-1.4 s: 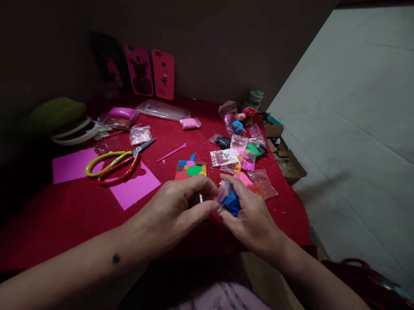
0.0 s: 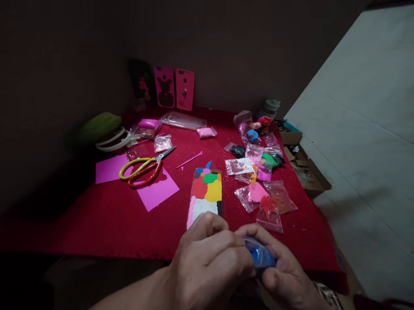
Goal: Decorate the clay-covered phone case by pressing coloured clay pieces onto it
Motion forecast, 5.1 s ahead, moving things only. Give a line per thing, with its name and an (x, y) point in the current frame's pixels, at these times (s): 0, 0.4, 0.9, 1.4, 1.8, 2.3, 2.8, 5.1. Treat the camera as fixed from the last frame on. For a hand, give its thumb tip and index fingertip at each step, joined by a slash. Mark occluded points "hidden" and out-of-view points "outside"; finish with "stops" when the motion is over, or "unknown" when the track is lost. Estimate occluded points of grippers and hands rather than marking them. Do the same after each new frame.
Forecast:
zip bag of blue clay: (260, 257) (248, 270) (250, 275) (247, 269) (247, 273) (247, 271) (247, 277) (246, 134)
left hand: (260, 286)/(252, 283) outside/(252, 309) unknown
right hand: (271, 279)/(236, 244) (257, 260)/(237, 250) (270, 308)/(237, 259) (250, 282)/(234, 274) (248, 263)/(241, 270) (245, 263)/(241, 275) (245, 264)/(246, 277) (263, 161)/(265, 160)

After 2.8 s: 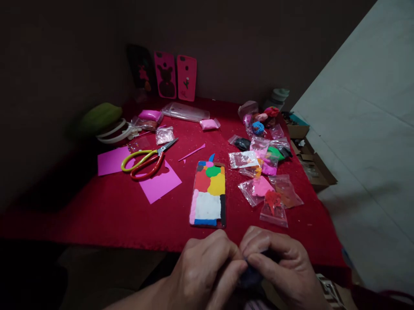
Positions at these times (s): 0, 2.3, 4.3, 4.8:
zip bag of blue clay: (251, 272) (253, 129) stops
small zip bag of magenta clay: (269, 168) (266, 160) (229, 150) (219, 134)
plump packet of magenta clay: (151, 115) (154, 114) (151, 113) (189, 126)
left hand: (237, 262)/(239, 275) (160, 104)/(157, 100) (167, 111)/(164, 105) (192, 135)/(188, 125)
right hand: (249, 259)/(249, 272) (268, 154)/(270, 154) (236, 141)/(241, 143) (227, 127)/(229, 128)

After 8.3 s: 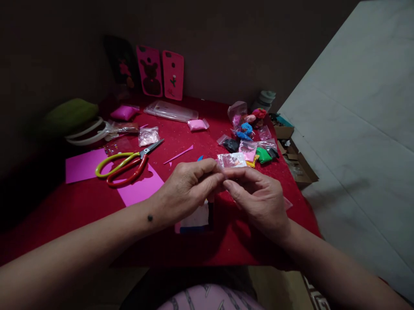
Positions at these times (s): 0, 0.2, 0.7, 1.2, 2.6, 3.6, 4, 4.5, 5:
small zip bag of magenta clay: (222, 172) (222, 173) (225, 179) (223, 178) (225, 173) (229, 177) (229, 176) (228, 177) (227, 181)
left hand: (225, 178)/(223, 188) (223, 177)/(222, 190) (214, 182)/(207, 192) (211, 179)/(209, 186) (215, 171)/(219, 171) (212, 174)/(224, 171) (216, 174)/(224, 174) (218, 177)/(221, 177) (223, 181)/(224, 182)
right hand: (225, 183)/(221, 175) (224, 183)/(221, 178) (237, 179)/(238, 189) (235, 182)/(235, 195) (229, 168)/(226, 165) (229, 166)/(230, 171) (228, 166)/(230, 171) (229, 166)/(229, 170) (227, 167)/(224, 169)

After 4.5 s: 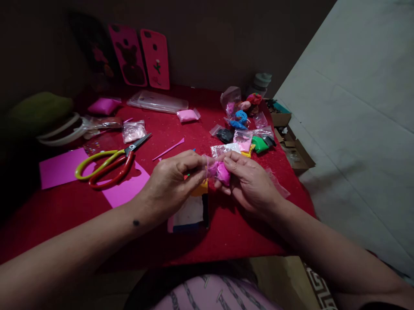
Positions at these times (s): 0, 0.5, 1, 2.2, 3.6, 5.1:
left hand: (209, 172)/(214, 171) (215, 176)/(217, 177) (210, 171)/(212, 171) (215, 172)/(209, 184) (212, 172)/(199, 187) (212, 175)/(207, 177)
right hand: (221, 159)/(221, 163) (218, 161)/(216, 163) (218, 162)/(221, 166) (224, 158)/(219, 161) (220, 160)/(217, 163) (216, 174)/(214, 162)

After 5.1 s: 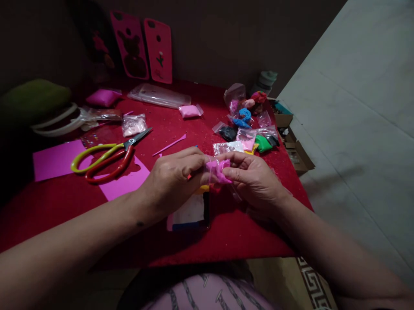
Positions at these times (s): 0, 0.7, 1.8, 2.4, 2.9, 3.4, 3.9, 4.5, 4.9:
small zip bag of magenta clay: (220, 171) (221, 177) (228, 177) (233, 171) (230, 169) (232, 166) (234, 165) (227, 169) (225, 174)
small piece of magenta clay: hidden hidden (213, 169) (211, 160) (189, 153) hidden hidden hidden hidden
left hand: (215, 172)/(210, 175) (212, 176)/(206, 181) (218, 175)/(219, 177) (211, 157)/(211, 166) (199, 129)/(196, 153) (205, 155)/(207, 148) (215, 171)/(209, 179) (217, 173)/(212, 176) (218, 174)/(209, 181)
right hand: (220, 172)/(218, 159) (221, 173)/(223, 166) (220, 172)/(221, 162) (226, 168)/(230, 156) (225, 165)/(227, 154) (226, 162)/(229, 153) (226, 161)/(230, 151) (223, 165)/(224, 155) (219, 171)/(219, 160)

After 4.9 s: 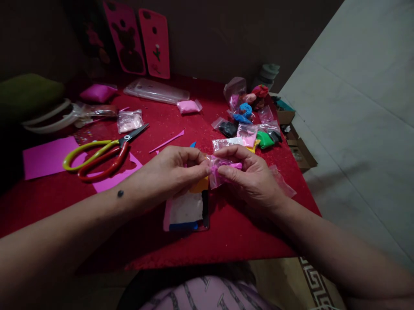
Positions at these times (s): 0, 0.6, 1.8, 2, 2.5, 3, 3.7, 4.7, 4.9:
small zip bag of magenta clay: (223, 171) (220, 175) (226, 182) (225, 185) (225, 195) (225, 198) (263, 163) hidden hidden
left hand: (216, 170)/(206, 178) (218, 175)/(207, 177) (211, 180)/(205, 190) (210, 181)/(201, 191) (217, 187)/(213, 197) (221, 187)/(205, 199) (200, 155)/(212, 153) (210, 177)/(220, 134) (207, 180)/(217, 125)
right hand: (217, 167)/(217, 156) (211, 174)/(212, 163) (217, 168)/(217, 169) (217, 170)/(219, 174) (216, 175)/(223, 182) (215, 181)/(224, 188) (263, 150)/(267, 154) (204, 170)/(201, 142) (210, 159)/(207, 139)

